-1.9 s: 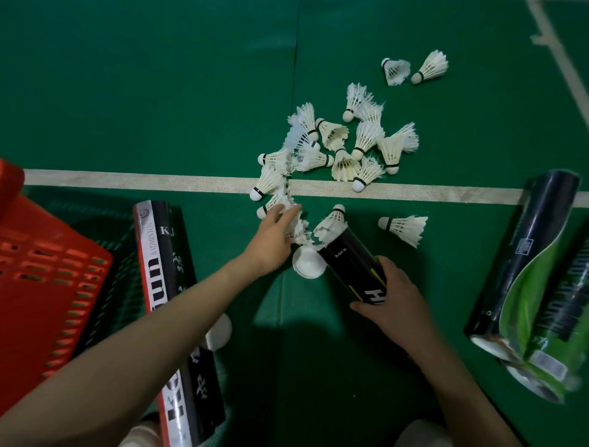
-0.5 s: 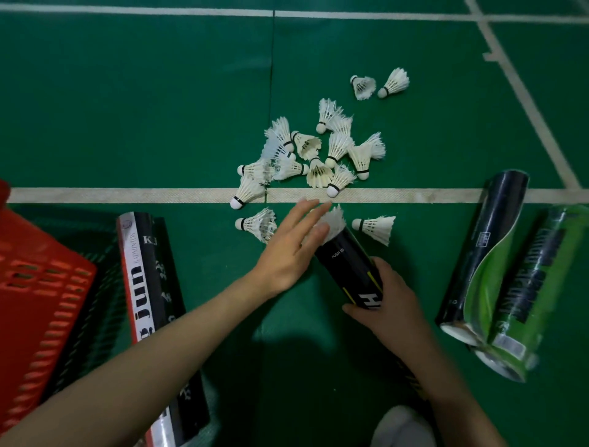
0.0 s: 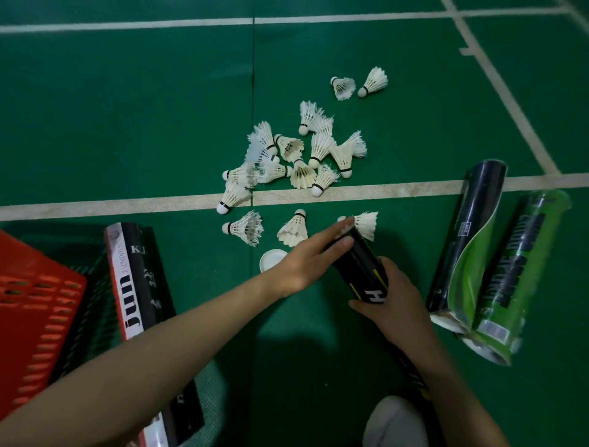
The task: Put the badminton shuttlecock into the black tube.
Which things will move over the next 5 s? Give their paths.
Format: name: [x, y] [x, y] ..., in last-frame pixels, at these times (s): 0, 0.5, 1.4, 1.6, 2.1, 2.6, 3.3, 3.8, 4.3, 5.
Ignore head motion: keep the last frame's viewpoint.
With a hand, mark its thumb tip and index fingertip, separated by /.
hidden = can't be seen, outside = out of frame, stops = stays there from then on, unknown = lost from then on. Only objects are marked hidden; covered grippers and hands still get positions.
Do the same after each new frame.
black and green shuttlecock tube: [391, 318] [481, 319] [514, 221] [528, 203] [543, 149] [479, 149] [468, 178] [460, 170] [464, 168] [472, 165]
white feather shuttlecock: [363, 224] [363, 224] [355, 169] [358, 128] [386, 81] hidden hidden hidden hidden hidden
white feather shuttlecock: [342, 159] [342, 159] [342, 159] [342, 159] [342, 159] [342, 159] [337, 148] [359, 114] hidden hidden
white feather shuttlecock: [355, 145] [355, 145] [355, 145] [355, 145] [355, 145] [355, 145] [355, 145] [354, 144] [354, 144] [370, 103]
left hand: [349, 240]/[353, 222] [355, 230]/[348, 231] [374, 170]/[351, 150] [393, 111]/[358, 112] [403, 45]/[387, 85] [375, 59]/[384, 75] [345, 142]/[334, 146] [362, 101]/[353, 102] [349, 132]/[353, 113] [375, 101]/[373, 103]
right hand: [346, 303]/[368, 259] [379, 281]/[393, 224] [422, 194]/[433, 157] [436, 185]/[442, 146] [446, 129]/[441, 94] [398, 126]/[396, 97] [404, 164]/[405, 131] [399, 156]/[398, 123] [402, 147]/[406, 123] [411, 147]/[413, 119]

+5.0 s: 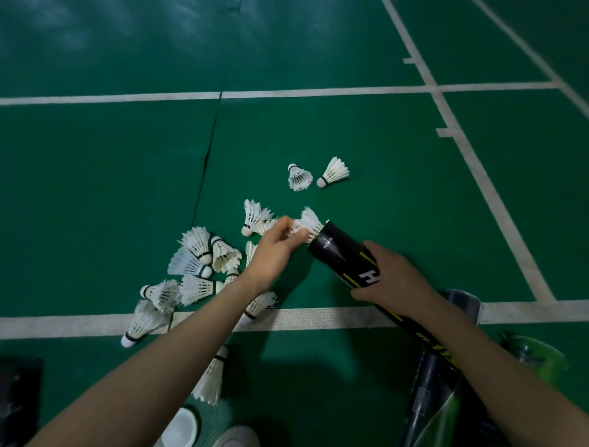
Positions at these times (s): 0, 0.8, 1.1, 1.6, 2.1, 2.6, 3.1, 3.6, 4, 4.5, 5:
black and green shuttlecock tube: [423, 332] [464, 275] [453, 249] [423, 234] [443, 234] [454, 251] [450, 251] [447, 240] [455, 245] [426, 258] [417, 288]
white feather shuttlecock: [308, 224] [341, 138] hidden hidden hidden hidden hidden hidden hidden hidden hidden
white feather shuttlecock: [298, 177] [298, 177] [298, 177] [298, 177] [310, 159] [331, 187] [340, 185] hidden hidden hidden hidden
white feather shuttlecock: [333, 172] [333, 172] [333, 172] [333, 172] [333, 172] [333, 172] [333, 172] [339, 170] [327, 174] [283, 206] hidden
left hand: [306, 231]/[301, 238] [357, 176]/[339, 145] [330, 189]/[319, 161] [286, 196]/[303, 180] [300, 157]/[304, 162] [325, 179]/[326, 166] [334, 152]/[348, 159] [323, 172]/[349, 159] [325, 166]/[319, 169] [272, 195]/[280, 213] [262, 216]/[286, 225]
right hand: [349, 293]/[356, 250] [379, 222]/[387, 176] [357, 213]/[364, 170] [350, 205]/[366, 165] [364, 215]/[376, 171] [371, 236]/[377, 183] [369, 227]/[381, 179] [374, 225]/[382, 182] [374, 233]/[380, 187] [334, 245]/[333, 190] [318, 273]/[315, 217]

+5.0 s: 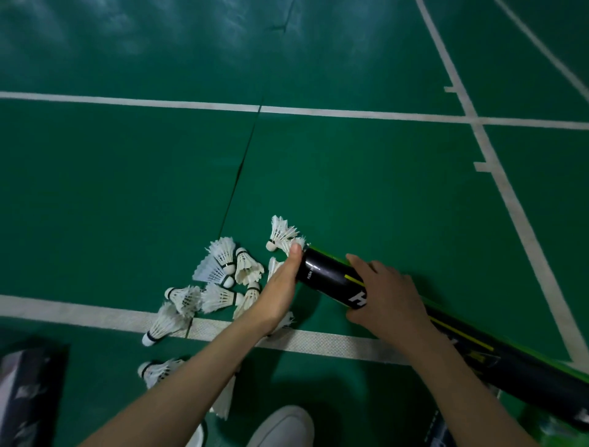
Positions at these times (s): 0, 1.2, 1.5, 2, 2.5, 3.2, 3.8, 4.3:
black and green shuttlecock tube: [446, 336] [408, 317] [412, 321] [413, 314] [400, 311] [356, 283] [345, 314] [327, 315]
white round tube lid: [196, 436] [196, 436] [196, 436] [196, 436] [196, 436] [196, 436] [196, 436] [185, 429]
white feather shuttlecock: [275, 267] [261, 269] [263, 271] [275, 264] hidden hidden hidden hidden
left hand: [295, 241]/[314, 249] [252, 256]/[257, 267] [261, 261]/[260, 262] [271, 261]/[284, 259] [288, 284]/[273, 267] [256, 300]/[244, 284] [185, 417]/[189, 388] [199, 445]/[186, 393]
right hand: [342, 303]/[346, 246] [319, 306]/[314, 248] [322, 308]/[314, 251] [327, 305]/[322, 246] [322, 304]/[319, 247] [334, 312]/[307, 272] [307, 341]/[285, 303] [283, 351]/[266, 308]

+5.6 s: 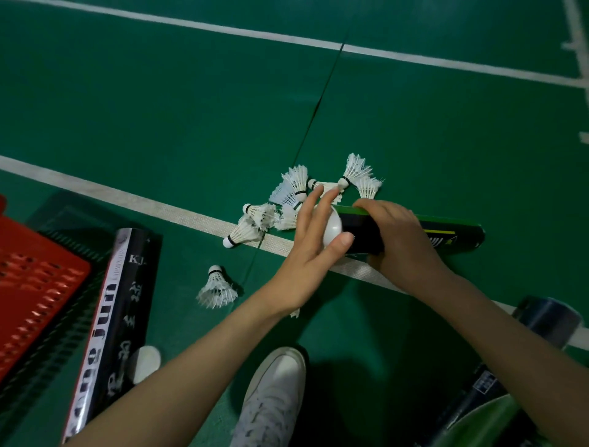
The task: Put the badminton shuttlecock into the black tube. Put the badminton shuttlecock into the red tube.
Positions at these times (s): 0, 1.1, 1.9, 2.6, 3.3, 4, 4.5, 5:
black and green shuttlecock tube: [405, 233] [410, 231] [419, 242] [449, 257] [475, 297] stops
red, white and black shuttlecock tube: [109, 336] [109, 336] [109, 336] [109, 336] [109, 336] [109, 336] [117, 334] [148, 308]
white round tube lid: [331, 229] [340, 226] [347, 256] [374, 297] [411, 365] stops
white feather shuttlecock: [290, 293] [290, 293] [290, 293] [290, 293] [290, 293] [290, 293] [266, 277] [266, 246]
left hand: [353, 229]/[345, 185] [331, 205]/[348, 202] [353, 229]/[357, 228] [381, 272]/[383, 289] [349, 288]/[343, 272] [298, 263]/[287, 245] [152, 290]/[130, 261] [189, 285]/[151, 243]
right hand: [363, 254]/[353, 205] [356, 208]/[355, 200] [343, 275]/[356, 224] [376, 312]/[377, 257] [397, 320]/[401, 294] [327, 284]/[323, 258] [282, 282]/[274, 262] [273, 257]/[275, 236]

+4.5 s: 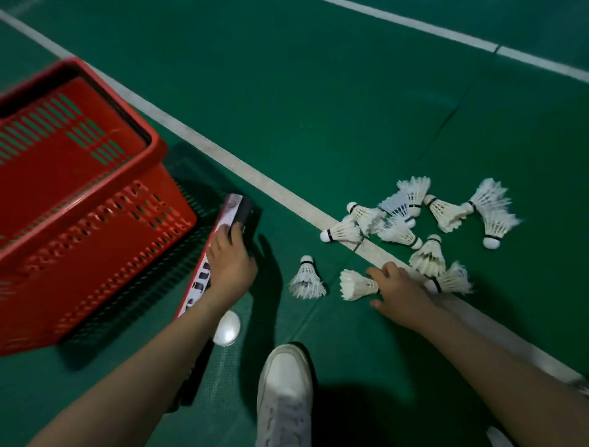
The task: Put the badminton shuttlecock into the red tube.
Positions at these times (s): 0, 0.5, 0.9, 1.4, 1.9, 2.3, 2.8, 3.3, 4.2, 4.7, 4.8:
red, white and black shuttlecock tube: [207, 290] [241, 276] [259, 291] [255, 299] [237, 306] [223, 301] [191, 313] [238, 293] [212, 290] [223, 293] [241, 290]
white feather shuttlecock: [357, 285] [370, 255] [373, 265] [371, 269] [371, 226] hidden hidden hidden hidden hidden hidden
white feather shuttlecock: [306, 278] [306, 278] [306, 278] [306, 278] [306, 278] [306, 278] [310, 288] [384, 254] hidden hidden hidden
white feather shuttlecock: [342, 232] [342, 232] [342, 232] [342, 232] [342, 232] [342, 232] [342, 232] [342, 232] [343, 231] [364, 243] [370, 246]
left hand: [247, 261]/[234, 228] [284, 269]/[259, 218] [321, 284]/[308, 220] [325, 286]/[316, 226] [299, 292]/[298, 237] [282, 285]/[279, 231] [250, 297]/[250, 244] [293, 303]/[310, 248] [270, 296]/[281, 241] [279, 303]/[292, 246] [296, 299]/[310, 242]
right hand: [372, 296]/[367, 272] [372, 268]/[378, 246] [374, 219]/[373, 197] [379, 261]/[371, 244] [384, 225]/[388, 233] [359, 224]/[345, 230] [326, 270]/[322, 271] [399, 233]/[387, 241] [349, 234]/[343, 230] [374, 235]/[368, 228] [371, 244]/[370, 224]

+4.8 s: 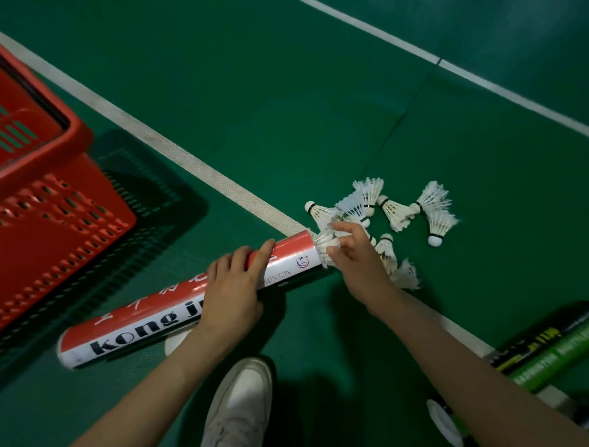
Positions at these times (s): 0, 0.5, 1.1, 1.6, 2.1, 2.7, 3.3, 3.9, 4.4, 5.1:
red, white and black shuttlecock tube: [189, 300] [190, 296] [166, 301] [228, 313] [232, 296] [235, 302] [211, 298] [215, 305] [254, 304] [259, 310]
white feather shuttlecock: [321, 214] [321, 214] [311, 229] hidden hidden hidden hidden hidden hidden hidden
white feather shuttlecock: [354, 235] [354, 235] [354, 235] [354, 235] [354, 235] [354, 235] [343, 232] [354, 250] [382, 245] hidden
left hand: [251, 305]/[266, 244] [261, 276]/[267, 223] [239, 277]/[243, 226] [301, 297]/[318, 241] [302, 283]/[316, 230] [297, 292]/[311, 240] [274, 284]/[285, 229] [279, 290]/[291, 237] [318, 293]/[330, 238] [326, 298]/[339, 244]
right hand: [328, 245]/[327, 225] [336, 217]/[330, 213] [327, 224]/[321, 221] [352, 242]/[352, 239] [390, 257]/[395, 245] [386, 244]/[385, 236] [352, 253]/[339, 225] [372, 274]/[369, 263] [392, 252]/[389, 253] [422, 259]/[411, 251]

